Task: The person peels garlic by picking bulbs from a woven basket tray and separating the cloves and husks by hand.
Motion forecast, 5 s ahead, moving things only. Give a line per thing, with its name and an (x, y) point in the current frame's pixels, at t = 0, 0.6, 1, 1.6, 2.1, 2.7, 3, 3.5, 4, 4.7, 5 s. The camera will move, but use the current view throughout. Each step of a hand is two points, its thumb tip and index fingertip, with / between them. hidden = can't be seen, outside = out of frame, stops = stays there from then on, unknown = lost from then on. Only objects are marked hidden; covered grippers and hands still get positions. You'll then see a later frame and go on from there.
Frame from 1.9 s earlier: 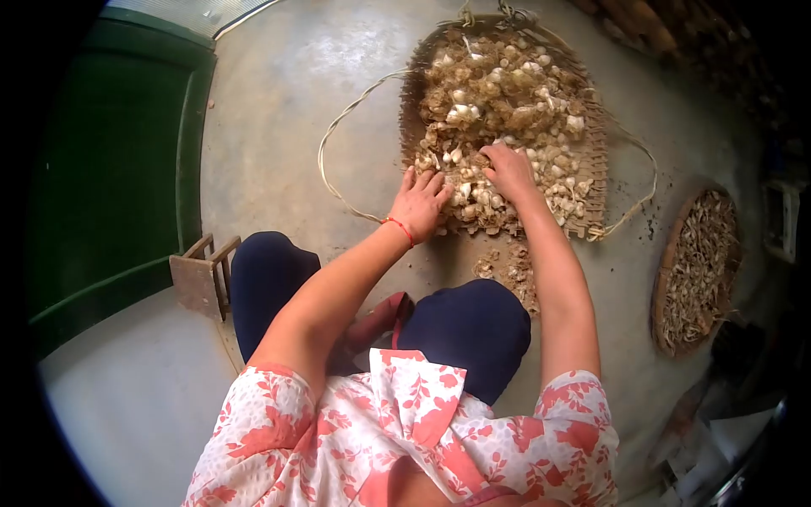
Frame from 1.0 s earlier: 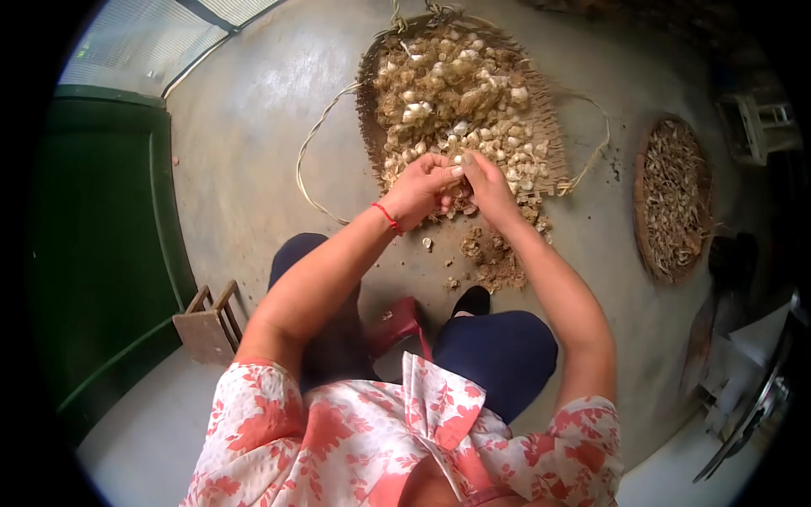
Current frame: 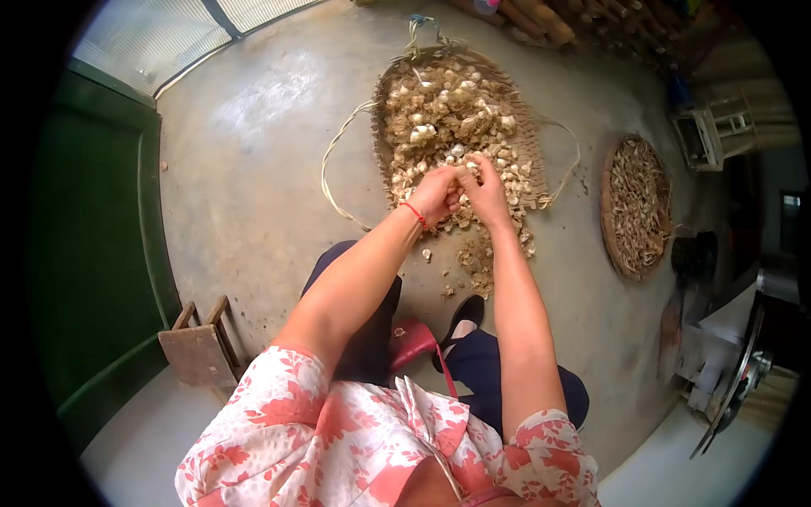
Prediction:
left hand: (461, 168)/(460, 175) (458, 158)/(463, 182) (477, 180)/(463, 191) (467, 167)/(456, 189) (468, 182)/(458, 196) (432, 193)/(427, 192) (412, 194)/(407, 182) (422, 216)/(414, 202) (410, 227)/(408, 205) (416, 209)/(410, 201) (424, 154)/(428, 177)
right hand: (463, 162)/(468, 159) (466, 155)/(461, 165) (463, 164)/(454, 174) (463, 186)/(464, 175) (466, 199)/(458, 193) (480, 238)/(489, 230) (423, 259)/(427, 256) (435, 175)/(445, 164) (417, 158)/(414, 147) (442, 175)/(443, 166) (441, 157)/(436, 157)

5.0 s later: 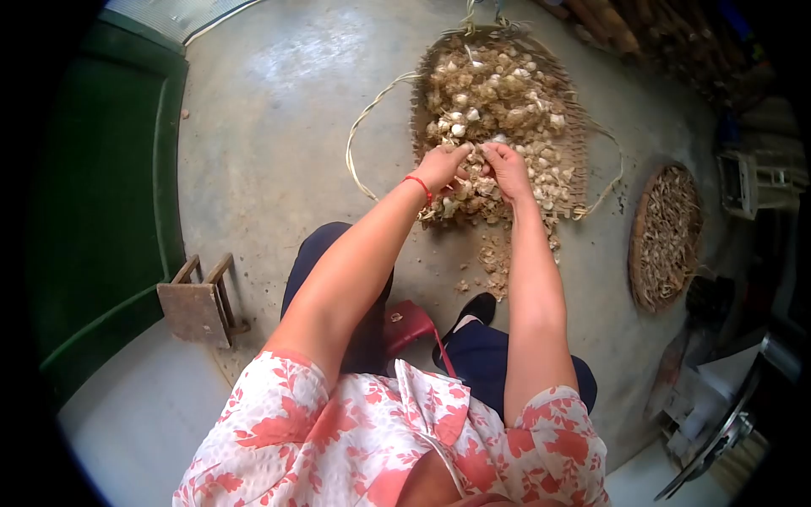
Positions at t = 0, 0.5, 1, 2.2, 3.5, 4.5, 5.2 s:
garlic bulb with dry husk: (478, 155) (495, 166) (483, 152) (510, 175) (510, 178) hidden hidden
garlic clump with brown roots: hidden hidden hidden hidden hidden (451, 147) (498, 156)
left hand: (464, 140)/(465, 166) (492, 158)/(484, 183) (475, 160)/(469, 156) (508, 157)/(507, 177) (510, 183)/(503, 182) (439, 203)/(439, 202) (487, 150)/(477, 147)
right hand: (483, 146)/(476, 146) (500, 154)/(488, 164) (492, 144)/(483, 161) (519, 167)/(511, 184) (516, 178)/(510, 177) (441, 142)/(453, 136) (510, 147)/(506, 154)

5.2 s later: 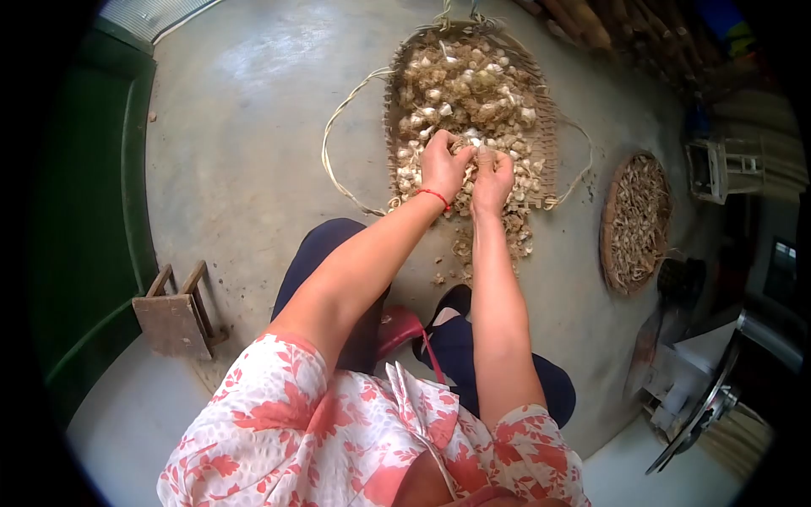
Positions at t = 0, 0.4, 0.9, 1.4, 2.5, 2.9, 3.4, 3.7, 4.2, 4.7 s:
garlic clump with brown roots: (474, 151) (485, 156) (473, 150) (457, 144) (474, 143) (463, 149) (486, 147) (497, 153) (508, 153) (481, 146)
left hand: (463, 145)/(452, 143) (469, 136)/(477, 143) (466, 133)/(472, 142) (458, 131)/(450, 144) (485, 138)/(478, 155) (466, 135)/(454, 160) (452, 135)/(452, 141) (450, 148)/(460, 139) (465, 138)/(465, 140) (479, 138)/(472, 164)
right hand: (486, 143)/(482, 149) (507, 148)/(487, 148) (485, 133)/(479, 120) (455, 144)/(458, 163) (494, 133)/(474, 151) (470, 137)/(453, 162) (497, 137)/(481, 148) (505, 131)/(495, 161) (502, 137)/(492, 154) (480, 138)/(469, 164)

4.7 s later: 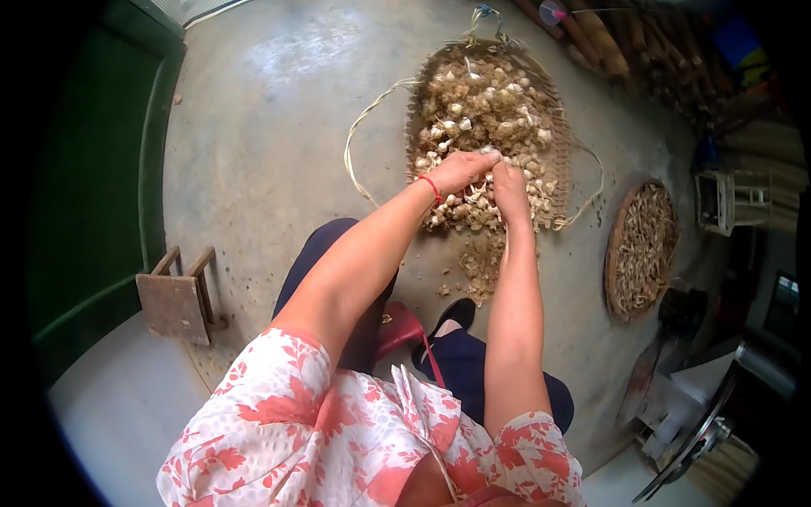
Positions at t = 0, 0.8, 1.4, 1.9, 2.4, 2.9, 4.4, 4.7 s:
garlic bulb with dry husk: hidden hidden hidden hidden (427, 138) (470, 135) hidden (499, 151)
left hand: (496, 153)/(488, 177) (448, 176)/(440, 171) (405, 141)/(406, 143) (414, 136)/(413, 137) (408, 135)/(409, 135) (465, 130)/(467, 149) (481, 139)/(474, 176) (496, 151)/(478, 180)
right hand: (497, 153)/(485, 177) (500, 228)/(507, 235) (437, 143)/(433, 138) (442, 158)/(439, 148) (426, 142)/(432, 128) (469, 140)/(462, 138) (513, 133)/(512, 142) (503, 137)/(491, 151)

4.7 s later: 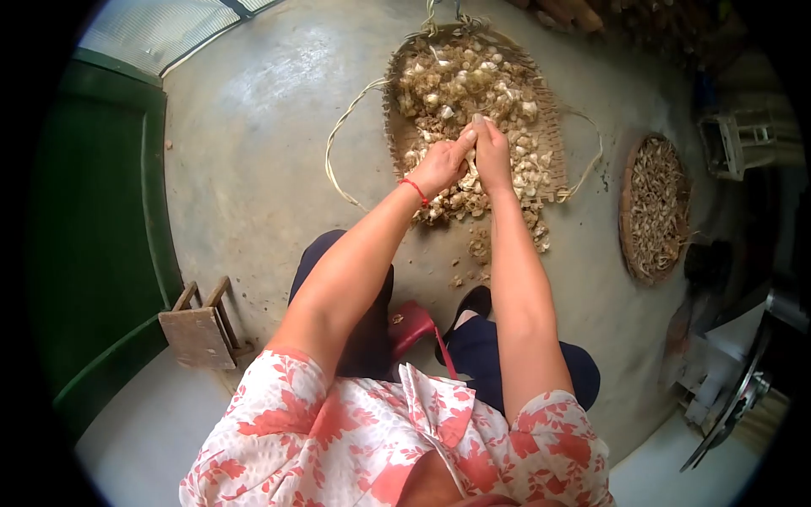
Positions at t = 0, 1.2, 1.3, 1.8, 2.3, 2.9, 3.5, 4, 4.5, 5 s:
garlic bulb with brown husk: hidden (462, 121) (458, 122) (477, 149) (479, 151) (477, 139) (472, 147) (469, 151) (481, 154) (482, 160)
left hand: (471, 133)/(459, 165) (436, 139)/(440, 147) (445, 126)/(452, 133) (488, 163)/(480, 154) (480, 161)/(469, 153) (469, 135)/(453, 152) (453, 131)/(451, 138) (462, 156)/(456, 157) (479, 148)/(462, 173) (483, 162)/(476, 177)
right hand: (476, 117)/(466, 134) (466, 123)/(466, 117) (464, 122)/(466, 112) (476, 142)/(476, 147) (480, 140)/(478, 149) (470, 137)/(468, 146) (485, 130)/(468, 139) (470, 145)/(473, 145) (485, 142)/(473, 152) (491, 149)/(479, 159)

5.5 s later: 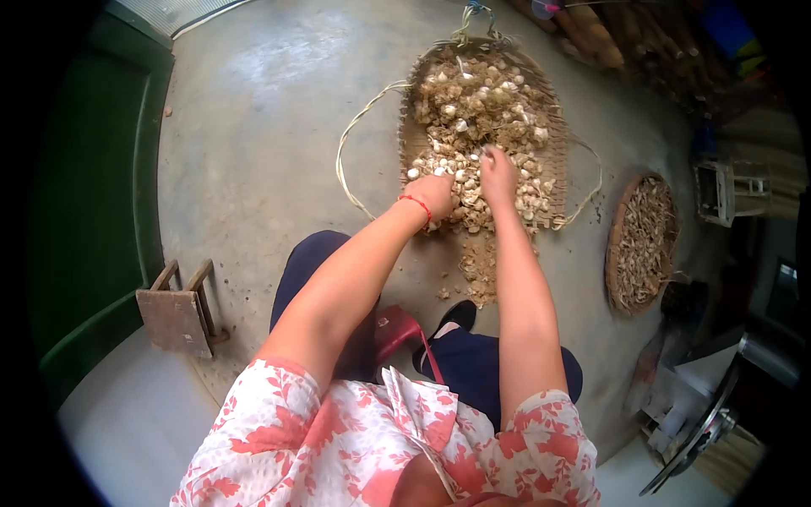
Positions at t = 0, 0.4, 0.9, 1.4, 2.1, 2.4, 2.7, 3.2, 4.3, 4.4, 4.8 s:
garlic clump with brown roots: hidden (467, 131) (501, 146) (502, 141) (536, 132) (546, 130) (536, 111) (521, 147) hidden hidden hidden
left hand: (452, 198)/(445, 185) (439, 184)/(436, 184) (485, 139)/(485, 144) (500, 123)/(495, 138) (522, 106)/(528, 139) (540, 109)/(530, 127) (528, 102)/(517, 125) (517, 125)/(509, 139) (484, 163)/(458, 161) (468, 163)/(443, 162) (423, 171)/(410, 185)
right hand: (484, 156)/(485, 146) (472, 136)/(472, 128) (513, 148)/(512, 125) (501, 144)/(487, 137) (533, 131)/(535, 118) (560, 113)/(546, 116) (544, 114)/(539, 112) (527, 124)/(519, 133) (502, 173)/(500, 177) (503, 176)/(501, 179) (506, 221)/(509, 207)

